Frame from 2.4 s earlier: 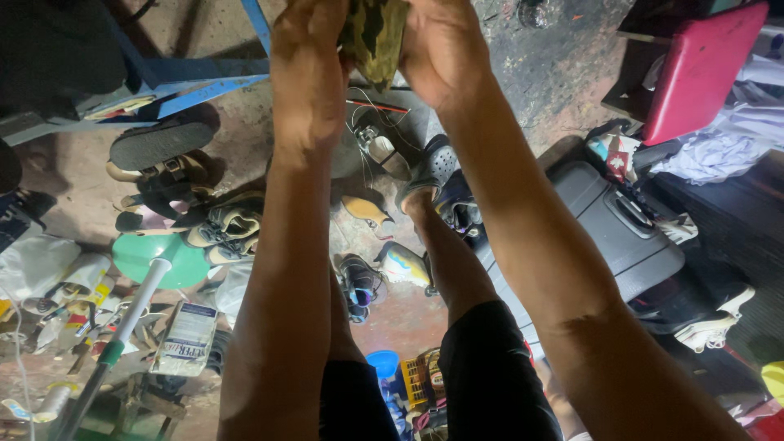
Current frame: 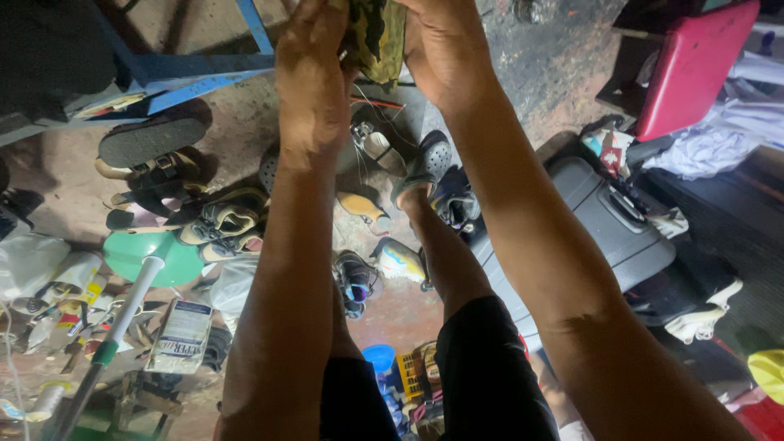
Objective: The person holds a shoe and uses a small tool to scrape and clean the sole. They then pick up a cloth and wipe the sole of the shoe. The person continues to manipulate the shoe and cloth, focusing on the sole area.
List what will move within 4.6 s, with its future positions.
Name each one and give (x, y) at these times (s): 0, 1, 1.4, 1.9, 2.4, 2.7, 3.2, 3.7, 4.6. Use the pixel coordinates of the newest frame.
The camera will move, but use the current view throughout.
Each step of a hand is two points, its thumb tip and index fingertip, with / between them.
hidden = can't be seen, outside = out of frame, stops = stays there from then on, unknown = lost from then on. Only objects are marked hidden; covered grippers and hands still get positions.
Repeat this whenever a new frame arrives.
black rubber sole piece with mottled olive back: (376, 37) (365, 42) (365, 43) (358, 47) (332, 31) (352, 38) (336, 33) (353, 35) (351, 37)
left hand: (340, 28)/outside (334, 14)/outside (332, 13)/outside (335, 10)/outside (309, 6)/outside (325, 23)/(323, 4) (304, 7)/outside (329, 25)/outside (327, 38)/(311, 4)
right hand: outside outside outside (386, 6)/(387, 1) outside/(372, 6) (391, 4)/(390, 14) outside/(378, 5) (388, 5)/(387, 9) outside/(372, 13)

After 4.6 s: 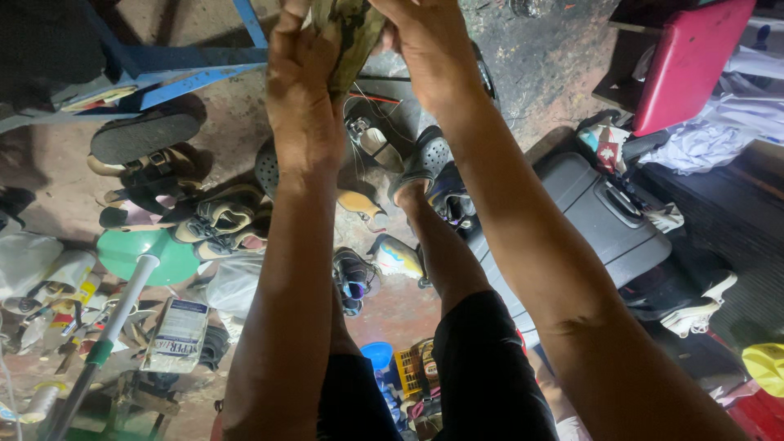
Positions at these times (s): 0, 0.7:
left hand: (327, 38)/(310, 3) (324, 36)/(310, 21)
right hand: outside/(372, 12) (388, 23)/(384, 0)

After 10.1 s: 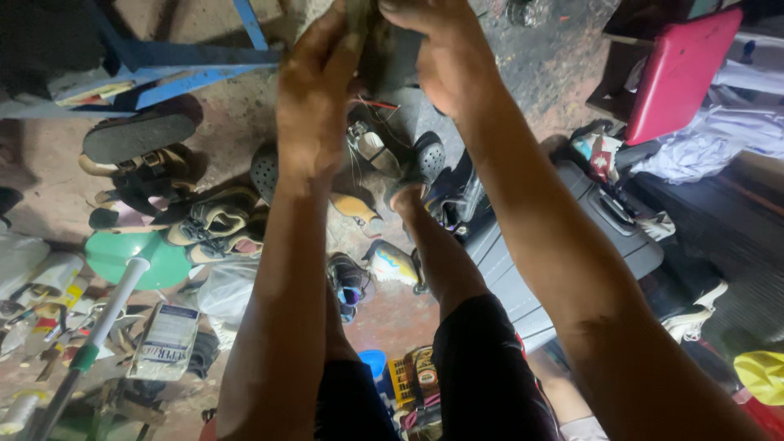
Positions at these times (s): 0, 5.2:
black rubber sole piece with mottled olive back: (386, 43) (349, 11)
left hand: (350, 31)/(356, 5) outside
right hand: (397, 1)/outside outside

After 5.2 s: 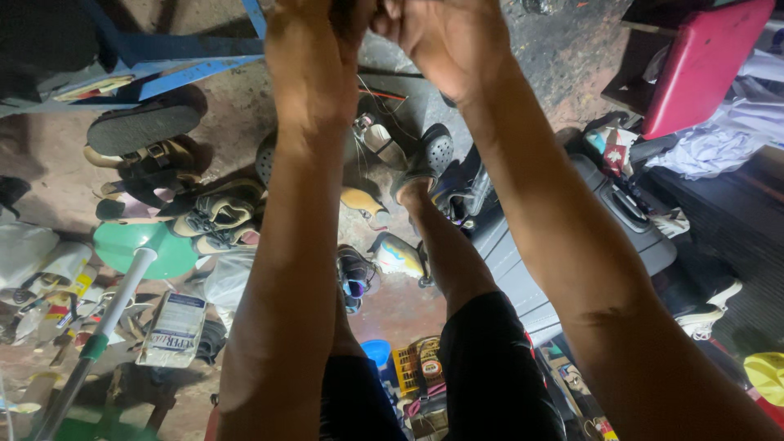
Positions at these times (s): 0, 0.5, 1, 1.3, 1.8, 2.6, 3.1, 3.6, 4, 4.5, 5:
black rubber sole piece with mottled olive back: (348, 12) (382, 12) (357, 11) (412, 14) (406, 32) (407, 31) (405, 24) (420, 27) (418, 38) (336, 72) (275, 98)
small knife: hidden hidden hidden hidden hidden hidden hidden hidden hidden (262, 143) (141, 105)
left hand: outside outside outside/(366, 1) outside (357, 6)/outside outside/(375, 0) outside outside outside/(369, 1) (254, 140)/(277, 159) (133, 105)/(165, 89)
right hand: outside (411, 16)/(405, 5) outside (422, 22)/(415, 0) (415, 34)/(401, 4) (416, 30)/outside unknown

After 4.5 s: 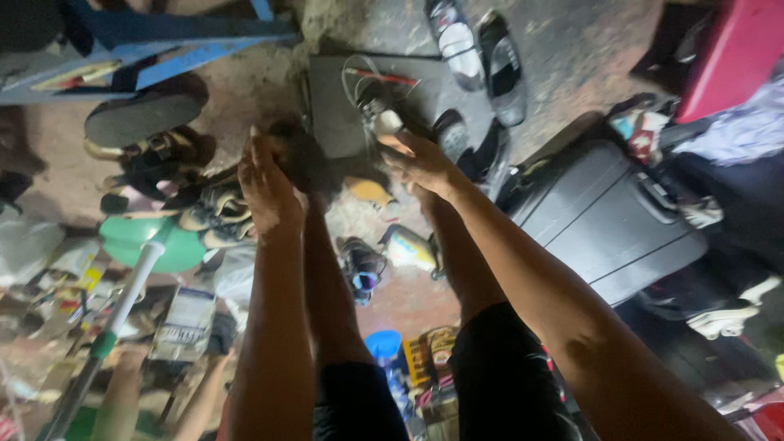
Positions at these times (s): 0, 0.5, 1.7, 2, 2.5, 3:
black rubber sole piece with mottled olive back: (328, 60) (265, 89) (265, 89) (280, 99) (298, 112) (283, 113)
strappy shoe with tan sole: (370, 192) (370, 192) (370, 192) (370, 181) (377, 198) (375, 171)
small knife: (255, 137) (124, 98) hidden hidden hidden hidden
left hand: (246, 134)/(271, 154) (116, 99)/(150, 80) (280, 131)/(277, 132) (304, 111)/(298, 118) (304, 126)/(282, 120) (285, 119)/(255, 110)
right hand: (390, 156)/(387, 144) (406, 186)/(406, 181) (387, 202)/(393, 184) (382, 200)/(390, 176) (387, 223)/(393, 211) (386, 193)/(391, 193)

